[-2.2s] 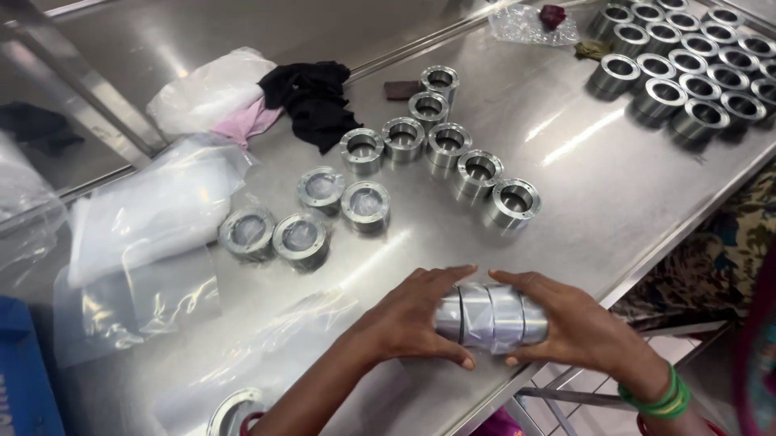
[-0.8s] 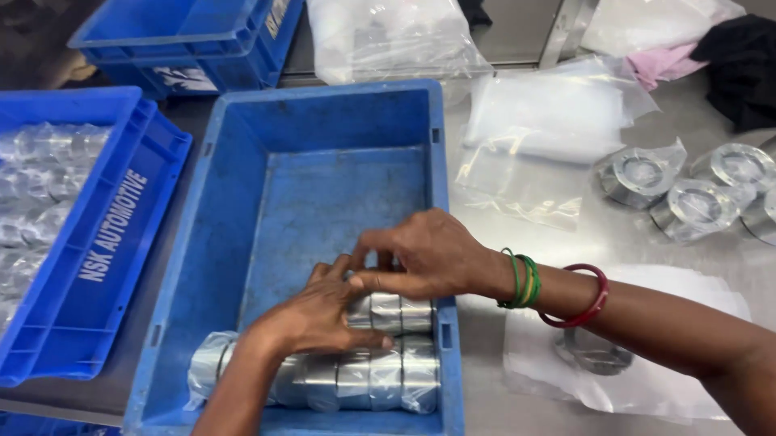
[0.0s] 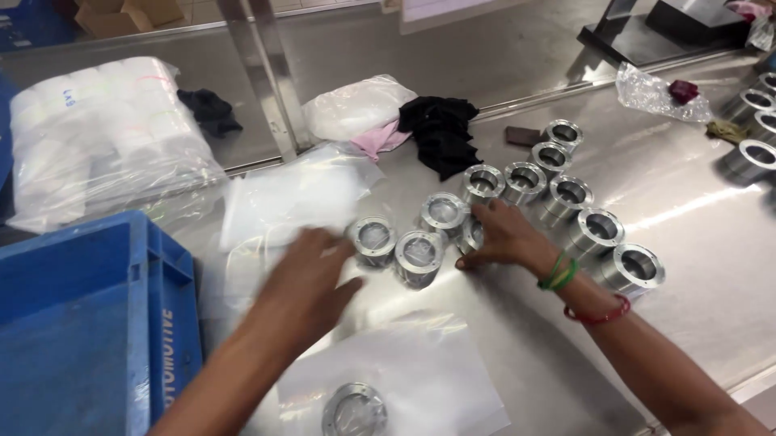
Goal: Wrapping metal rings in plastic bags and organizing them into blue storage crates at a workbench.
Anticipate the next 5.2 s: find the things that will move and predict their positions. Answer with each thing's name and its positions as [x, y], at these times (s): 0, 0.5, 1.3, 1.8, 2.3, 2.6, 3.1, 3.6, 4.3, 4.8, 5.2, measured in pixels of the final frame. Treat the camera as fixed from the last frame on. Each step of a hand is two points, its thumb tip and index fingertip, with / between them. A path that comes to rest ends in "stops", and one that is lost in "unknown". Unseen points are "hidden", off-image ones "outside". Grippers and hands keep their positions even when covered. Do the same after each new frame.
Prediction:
plastic-wrapped metal ring: [371, 241] [371, 241] [463, 252] [533, 260] [527, 285] [416, 261] outside outside hidden hidden hidden
plastic-wrapped metal ring: [418, 257] [431, 272] [418, 239] [494, 262] hidden hidden hidden hidden hidden hidden hidden
plastic-wrapped metal ring: [444, 217] [441, 219] [522, 262] [555, 264] [541, 285] [438, 261] outside outside hidden hidden hidden
plastic-wrapped metal ring: [473, 239] [452, 206] [535, 258] [576, 266] [556, 284] [460, 259] outside hidden hidden hidden hidden
shiny metal ring: [633, 271] [633, 271] [633, 271] [633, 271] [633, 271] hidden hidden hidden hidden [640, 264] [601, 292]
left hand: [357, 285]/[353, 252] [426, 293]/[433, 246] [421, 272]/[414, 218] [521, 288]/[507, 240] [516, 317]/[511, 259] [393, 268]/[409, 206] outside outside outside outside/[499, 404] [519, 375]/[506, 376]
right hand: [463, 265]/[476, 213] [448, 239]/[423, 199] [531, 276]/[501, 251] [549, 293]/[533, 240] [545, 322]/[526, 257] [447, 293]/[428, 209] outside outside [408, 278]/[404, 246] [617, 294]/[657, 224] [579, 322]/[588, 258]

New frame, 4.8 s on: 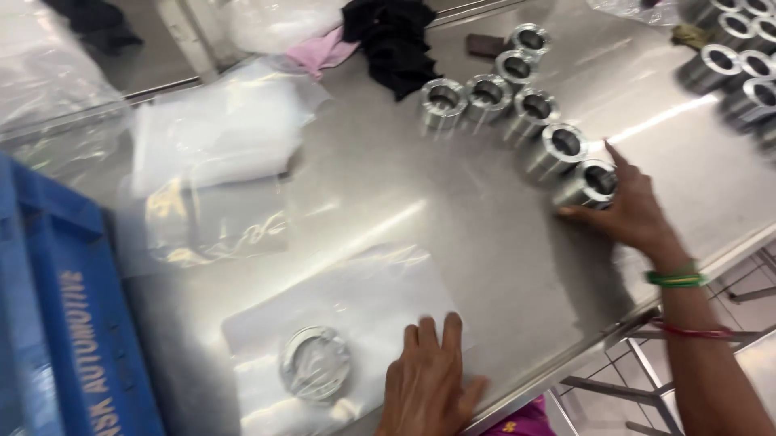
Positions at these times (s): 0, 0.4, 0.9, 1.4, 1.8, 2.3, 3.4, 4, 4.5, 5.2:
shiny metal ring: [590, 188] [551, 218] [553, 230] [490, 294] [465, 289] [473, 267] [402, 186] stops
shiny metal ring: [441, 105] [441, 105] [441, 105] [441, 105] [441, 105] [441, 105] [437, 99] [495, 224] [469, 284] [475, 242]
clear plastic bag: hidden [433, 284] [457, 292] [459, 285] [489, 271] [495, 275] [401, 181] stops
clear plastic bag: hidden hidden hidden hidden hidden hidden [432, 280] [449, 290] [479, 298] [500, 258]
left hand: [474, 370]/[447, 332] [467, 303]/[454, 305] [471, 292]/[465, 301] [462, 303]/[456, 316] [540, 286]/[530, 291] [474, 290]/[450, 270] [471, 306]/[456, 300] [470, 300]/[460, 307] [453, 278]/[447, 290] [465, 269]/[444, 246]
right hand: [565, 219]/[611, 146] [528, 249]/[540, 183] [529, 268]/[530, 207] [486, 303]/[478, 267] [498, 307]/[482, 261] [499, 291]/[490, 292] [411, 120]/[423, 94] [487, 242]/[462, 186] [470, 287]/[446, 247] [490, 267]/[483, 263]

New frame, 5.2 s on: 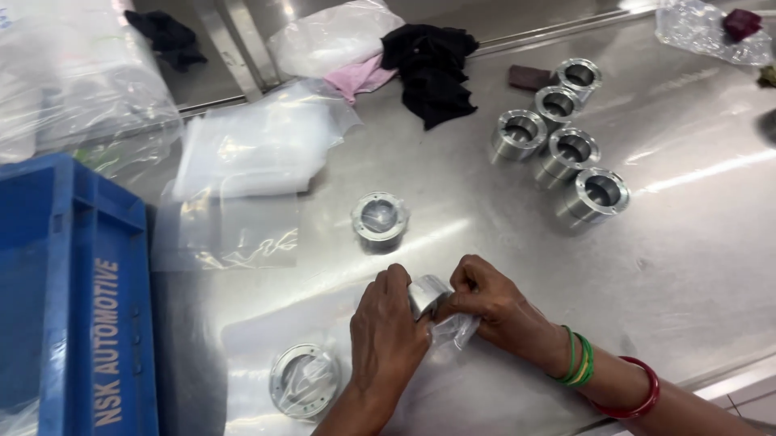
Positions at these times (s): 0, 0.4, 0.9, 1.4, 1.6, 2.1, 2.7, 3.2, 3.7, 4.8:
shiny metal ring: [428, 298] [442, 314] [466, 298] [433, 244] [434, 222] stops
shiny metal ring: [518, 136] [518, 136] [518, 136] [518, 136] [505, 150] [467, 282] [363, 351] [446, 319] [457, 306] [384, 213]
clear plastic bag: [446, 321] [452, 321] [467, 298] [434, 242] [434, 216] stops
clear plastic bag: hidden hidden hidden hidden hidden [405, 342] [405, 339] [472, 336] [456, 309] [384, 210]
left hand: [427, 319]/[407, 293] [451, 328]/[417, 309] [456, 355]/[418, 300] [467, 386]/[451, 350] [441, 363]/[430, 354] [432, 362]/[415, 361] [433, 325]/[426, 334] [442, 346]/[423, 312] [446, 332]/[435, 314] [432, 376]/[412, 382]
right hand: [452, 323]/[441, 318] [442, 374]/[437, 298] [467, 284]/[467, 254] [431, 211]/[435, 209] [466, 160]/[479, 132] [456, 304]/[450, 247] [424, 362]/[417, 306] [467, 333]/[471, 333] [455, 341]/[461, 277] [525, 161]/[565, 113]

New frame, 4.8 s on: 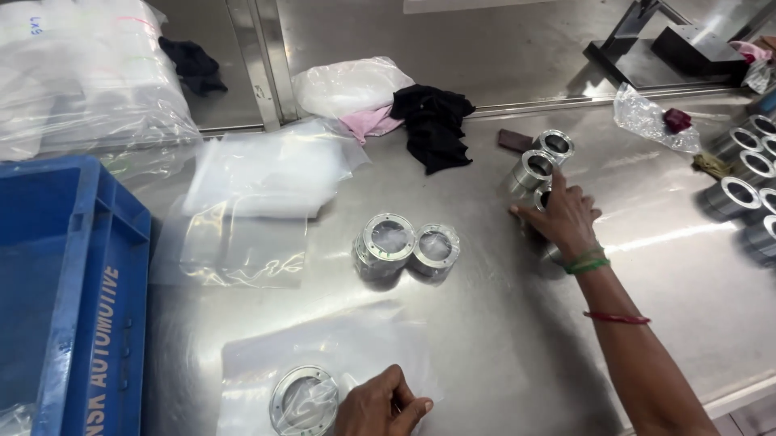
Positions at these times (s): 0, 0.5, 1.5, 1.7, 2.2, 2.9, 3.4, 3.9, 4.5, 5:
shiny metal ring: [543, 203] [455, 330] hidden hidden [423, 338] [461, 265] [450, 232] stops
shiny metal ring: [532, 171] [532, 171] [532, 171] [532, 171] [532, 171] [532, 171] [532, 171] [526, 217] [442, 373] [446, 375]
clear plastic bag: [400, 369] [404, 365] [418, 367] [425, 362] [441, 352] [461, 266] [451, 229] stops
clear plastic bag: hidden hidden hidden hidden hidden hidden [408, 363] [414, 375] [425, 395] [460, 373]
left hand: [424, 399]/[403, 406] [416, 367]/[411, 376] [422, 347]/[414, 348] [464, 349]/[455, 343] [421, 359]/[403, 334] [451, 409]/[433, 346] [420, 395]/[414, 388] unknown
right hand: [510, 207]/[544, 170] [447, 341]/[438, 294] [418, 382]/[413, 332] [426, 372]/[424, 341] [441, 367]/[437, 365] [456, 254]/[455, 251] [467, 187]/[473, 189] [489, 242]/[516, 205] [447, 350]/[445, 347] [458, 377]/[446, 348]

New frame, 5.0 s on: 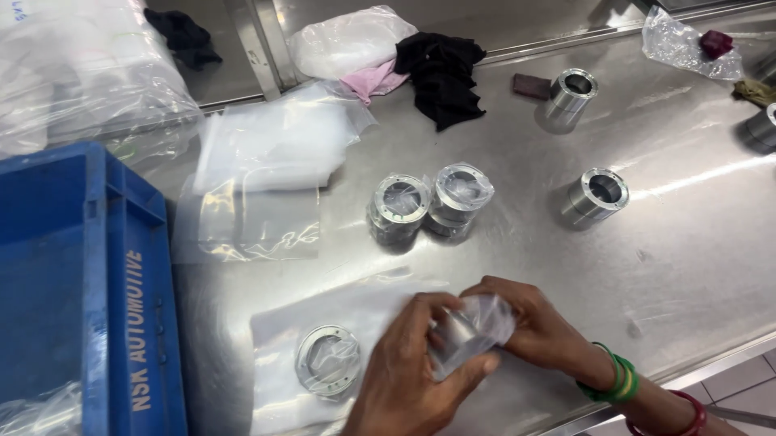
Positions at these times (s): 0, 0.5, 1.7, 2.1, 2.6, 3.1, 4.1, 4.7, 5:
shiny metal ring: [453, 332] [475, 292] [460, 258] stops
shiny metal ring: [597, 197] [597, 197] [529, 286] [449, 332] [443, 333] [468, 315] [478, 239] stops
shiny metal ring: [571, 94] [571, 94] [571, 94] [571, 94] [571, 94] [571, 94] [579, 87] [574, 240] [479, 335]
clear plastic bag: [470, 329] [484, 304] [456, 253] [456, 253] [456, 253] [456, 253] hidden hidden hidden
clear plastic bag: hidden hidden [414, 324] [434, 351] [476, 317] [471, 322] [479, 238] stops
clear plastic bag: hidden hidden hidden hidden hidden hidden [429, 327] [442, 327] [452, 347]
left hand: [474, 348]/[451, 315] [481, 308]/[456, 285] [449, 344]/[428, 343] [426, 325]/[415, 332] [463, 363]/[448, 331] [481, 338]/[448, 307] [451, 366]/[426, 365] [451, 340]/[447, 348] [446, 340]/[444, 348]
right hand: [472, 334]/[459, 306] [506, 332]/[483, 301] [508, 301]/[522, 247] [452, 317]/[461, 294] [469, 338]/[467, 320] [471, 365]/[476, 306] [558, 96]/[572, 79] [549, 252]/[573, 214] [485, 340]/[479, 294]

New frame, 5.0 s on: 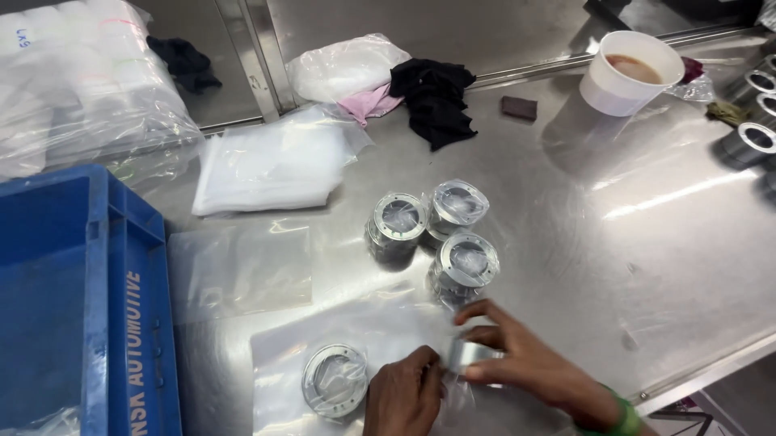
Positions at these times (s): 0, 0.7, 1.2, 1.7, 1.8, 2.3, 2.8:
shiny metal ring: [390, 245] [390, 245] [390, 245] [390, 245] [390, 245] [376, 241] [364, 238]
shiny metal ring: [399, 219] [399, 219] [399, 219] [399, 219] [399, 219] [399, 219] [369, 226]
shiny metal ring: [467, 260] [467, 260] [467, 260] [467, 260] [467, 260] [467, 260] [475, 282]
shiny metal ring: [468, 357] [462, 345] [458, 338] [501, 324] [507, 325] [513, 250] [532, 242]
clear plastic bag: [399, 217] [399, 217] [399, 217] [399, 217] [399, 217] [399, 217] [370, 226]
clear plastic bag: [468, 258] [468, 258] [468, 258] [468, 258] [468, 258] [468, 258] [473, 282]
clear plastic bag: [443, 369] [484, 360] [479, 377] [502, 327] [508, 323] [514, 250] [532, 240]
left hand: [435, 363]/[434, 371] [461, 342]/[459, 347] [442, 357]/[439, 329] [494, 344]/[472, 331] [479, 343]/[456, 315] [396, 282]/[375, 225] [412, 260]/[395, 203]
right hand: [474, 362]/[466, 314] [464, 403]/[451, 305] [485, 375]/[479, 369] [487, 336]/[507, 301] [503, 315]/[513, 290] [484, 259]/[478, 222] [482, 317]/[453, 267]

